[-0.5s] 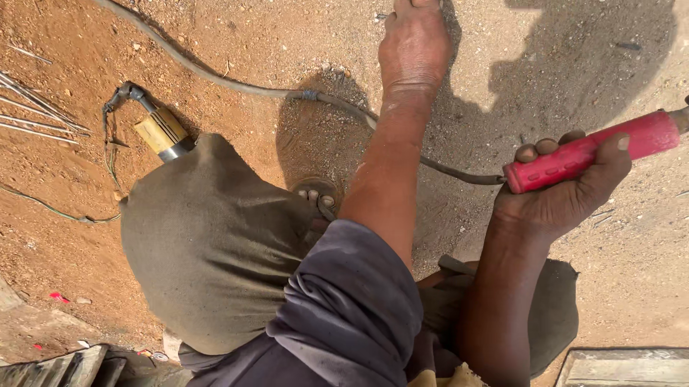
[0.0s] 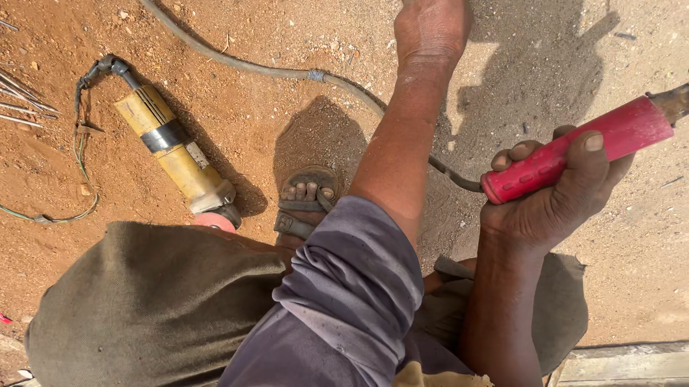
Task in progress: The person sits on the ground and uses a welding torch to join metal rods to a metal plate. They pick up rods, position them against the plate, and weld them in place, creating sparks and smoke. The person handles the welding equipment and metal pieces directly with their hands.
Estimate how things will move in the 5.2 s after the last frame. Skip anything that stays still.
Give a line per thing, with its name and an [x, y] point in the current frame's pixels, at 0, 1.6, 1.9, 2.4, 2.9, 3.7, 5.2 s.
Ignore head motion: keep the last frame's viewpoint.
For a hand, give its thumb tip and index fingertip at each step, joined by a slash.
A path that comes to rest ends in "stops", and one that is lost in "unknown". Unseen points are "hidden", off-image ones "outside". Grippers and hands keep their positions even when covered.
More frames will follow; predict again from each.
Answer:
red welding electrode holder: [587, 147] [470, 339] [438, 338] [352, 160] [324, 137] [317, 153] [325, 155]
long metal tongs: hidden [196, 178] outside [85, 349] [177, 245] [256, 243] [256, 242]
left hand: [444, 9]/[449, 11] outside/[92, 45] [9, 353]/[30, 378] outside [229, 367]/outside [292, 347]/[307, 372] [283, 346]/[301, 372]
right hand: [596, 140]/[605, 130] [472, 337]/[465, 303] [423, 344]/[431, 294] [327, 195]/[371, 155] [309, 180]/[357, 127] [303, 185]/[348, 133] [305, 188]/[358, 135]

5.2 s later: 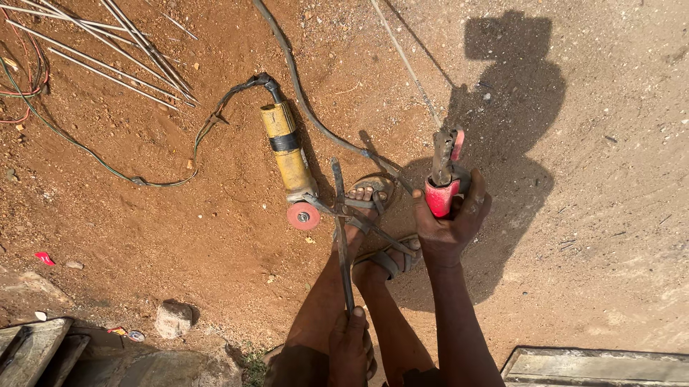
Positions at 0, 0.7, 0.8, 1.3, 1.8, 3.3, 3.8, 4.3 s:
red welding electrode holder: [444, 175] outside outside hidden hidden hidden hidden outside
long metal tongs: [341, 224] outside outside outside hidden [431, 3] [372, 190] [354, 150]
left hand: [357, 304]/[366, 325] outside outside outside outside [522, 94]/[543, 123] [412, 229]/[425, 238] [365, 157]/[380, 163]
right hand: [416, 192]/[477, 169] outside/[562, 384] outside unknown

